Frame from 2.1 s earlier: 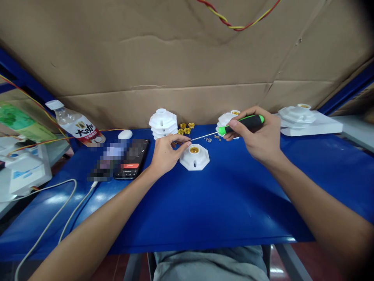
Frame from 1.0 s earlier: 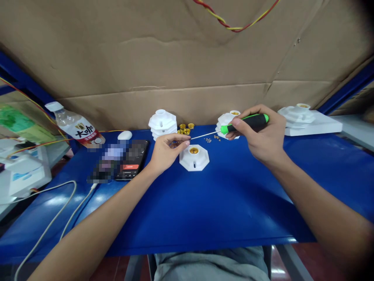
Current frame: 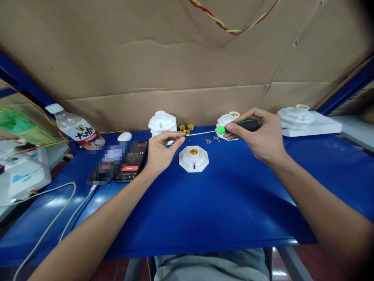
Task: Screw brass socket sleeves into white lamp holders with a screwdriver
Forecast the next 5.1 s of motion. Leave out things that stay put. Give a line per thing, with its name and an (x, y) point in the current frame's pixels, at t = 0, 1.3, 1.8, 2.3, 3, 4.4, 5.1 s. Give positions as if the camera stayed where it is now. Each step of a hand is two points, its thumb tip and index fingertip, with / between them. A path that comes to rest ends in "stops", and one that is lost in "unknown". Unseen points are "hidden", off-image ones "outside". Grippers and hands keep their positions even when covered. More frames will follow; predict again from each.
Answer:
green and black screwdriver: (226, 130) (222, 134) (222, 134) (223, 134) (220, 135) (212, 141) (211, 144)
small screw: (186, 136) (200, 117) (201, 119) (199, 118) (196, 120) (179, 118) (178, 136)
right hand: (225, 125)/(234, 124) (221, 144)/(216, 141) (219, 142)/(219, 143) (221, 145)/(219, 146) (217, 144)/(219, 146) (213, 144)/(208, 130) (212, 146)/(206, 142)

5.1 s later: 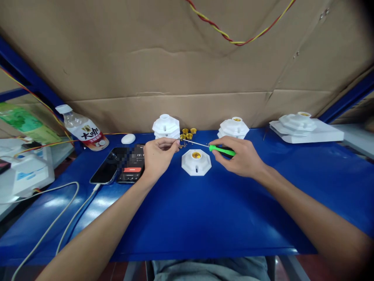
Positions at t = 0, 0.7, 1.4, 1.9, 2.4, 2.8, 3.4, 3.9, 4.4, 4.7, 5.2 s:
green and black screwdriver: (214, 148) (214, 149) (215, 147) (226, 130) (236, 123) (238, 123) (233, 122) (223, 130) (205, 152) (210, 145) (216, 140)
white octagonal lamp holder with brass socket: (196, 162) (196, 162) (196, 162) (196, 162) (196, 159) (197, 162) (197, 163) (197, 163) (195, 163) (198, 156) (200, 150)
small screw: (181, 140) (180, 140) (183, 138) (192, 124) (193, 128) (195, 128) (196, 106) (196, 106) (179, 136) (184, 122) (203, 110)
left hand: (180, 141)/(180, 142) (181, 143)/(180, 143) (183, 143)/(181, 144) (179, 153)/(184, 148) (196, 163)/(196, 150) (196, 165)/(198, 153) (172, 151)/(174, 151) (174, 149)/(176, 151) (181, 152)/(184, 150) (180, 148)/(179, 148) (197, 153)/(196, 149)
right hand: (215, 150)/(209, 147) (214, 152)/(210, 147) (214, 150)/(210, 145) (226, 131)/(230, 129) (241, 119)/(249, 119) (243, 118)/(250, 119) (232, 127)/(245, 124) (229, 129)/(229, 129) (198, 162)/(209, 162) (203, 152)/(211, 155) (205, 146)/(208, 146)

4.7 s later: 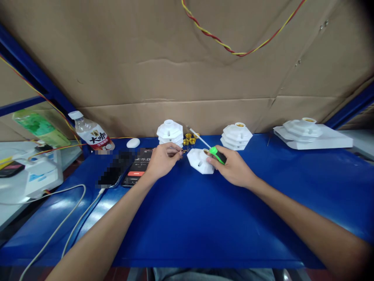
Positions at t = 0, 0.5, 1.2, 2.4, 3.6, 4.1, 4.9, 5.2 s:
green and black screwdriver: (213, 151) (218, 146) (213, 150) (218, 148) (246, 126) (238, 149) (221, 155) (218, 159)
white octagonal lamp holder with brass socket: (201, 161) (203, 155) (200, 159) (201, 154) (195, 154) stops
small screw: (188, 127) (206, 116) (200, 121) (206, 112) (203, 132) (201, 155) hidden hidden
left hand: (183, 153)/(182, 152) (200, 158)/(199, 154) (201, 159)/(200, 157) (194, 150)/(203, 156) (195, 158)/(196, 156) stops
right hand: (206, 157)/(214, 160) (208, 152)/(211, 151) (203, 161)/(206, 156) (207, 153)/(211, 157) (249, 124)/(262, 116) (237, 154)/(258, 138) (220, 161)/(229, 148) (212, 164)/(217, 156)

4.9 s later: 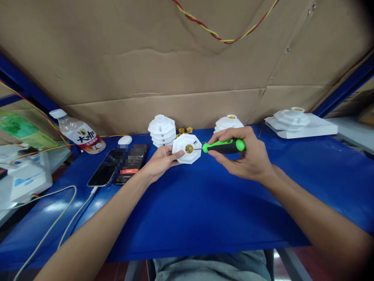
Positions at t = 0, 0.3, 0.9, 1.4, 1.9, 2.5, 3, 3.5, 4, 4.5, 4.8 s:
green and black screwdriver: (212, 147) (208, 151) (204, 157) stops
right hand: (210, 153)/(219, 140) (203, 157)/(207, 148) (207, 163)/(206, 158) (206, 167)/(205, 160) (203, 168)/(204, 161) (203, 169)/(205, 160) (204, 166)/(205, 163) (206, 165)/(207, 158) (203, 167)/(206, 154) (203, 166)/(207, 155) (201, 169)/(206, 155)

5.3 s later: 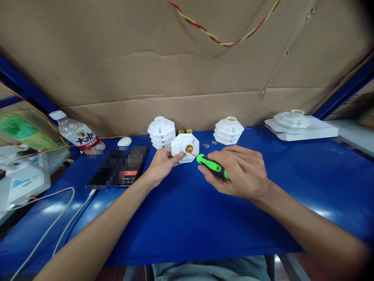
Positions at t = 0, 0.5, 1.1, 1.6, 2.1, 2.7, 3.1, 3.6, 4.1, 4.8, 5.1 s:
green and black screwdriver: (204, 160) (204, 160) (208, 154) (205, 151) (207, 148) (219, 136) (218, 138) (214, 140) (212, 144) stops
white octagonal lamp holder with brass socket: (186, 148) (185, 148) (185, 149) (183, 149) (183, 149) (193, 164) (194, 165) (191, 166) stops
left hand: (188, 153)/(188, 149) (187, 153)/(187, 146) (187, 152)/(187, 144) (187, 153)/(185, 143) (187, 152)/(185, 145) (190, 165)/(186, 152) (191, 166)/(188, 153) (186, 159)/(185, 151) (183, 153)/(182, 152) (180, 155)/(182, 154) (179, 156)/(179, 149)
right hand: (203, 166)/(206, 160) (207, 165)/(205, 160) (206, 156)/(212, 152) (206, 155)/(210, 144) (206, 149)/(215, 140) (215, 139)/(227, 129) (216, 139)/(226, 129) (213, 140)/(232, 131) (211, 146)/(229, 136) (205, 152)/(220, 141) (207, 148)/(222, 138)

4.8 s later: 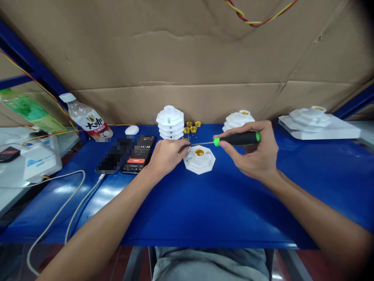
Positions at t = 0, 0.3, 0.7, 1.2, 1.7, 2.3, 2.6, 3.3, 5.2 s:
green and black screwdriver: (222, 140) (224, 138) (232, 126) (216, 138) (205, 151) (217, 135) (217, 136) (215, 138) (275, 110)
white octagonal lamp holder with brass socket: (199, 158) (199, 158) (199, 158) (199, 158) (197, 158) (203, 145) (202, 145) (201, 149) (196, 139)
small screw: (190, 144) (190, 141) (193, 115) (188, 116) (176, 138) (203, 105) (203, 106) (199, 107) (222, 101)
left hand: (188, 147)/(190, 146) (187, 148)/(187, 140) (177, 145)/(181, 142) (177, 146)/(179, 146) (178, 147)/(179, 148) (199, 147)/(201, 144) (202, 149)/(201, 145) (202, 152)/(194, 145) (194, 145)/(196, 144)
right hand: (218, 144)/(237, 133) (221, 140)/(239, 130) (231, 127)/(249, 125) (216, 141)/(214, 135) (203, 156)/(210, 159) (208, 145)/(210, 142) (208, 148)/(210, 142) (206, 147)/(209, 144) (286, 108)/(299, 103)

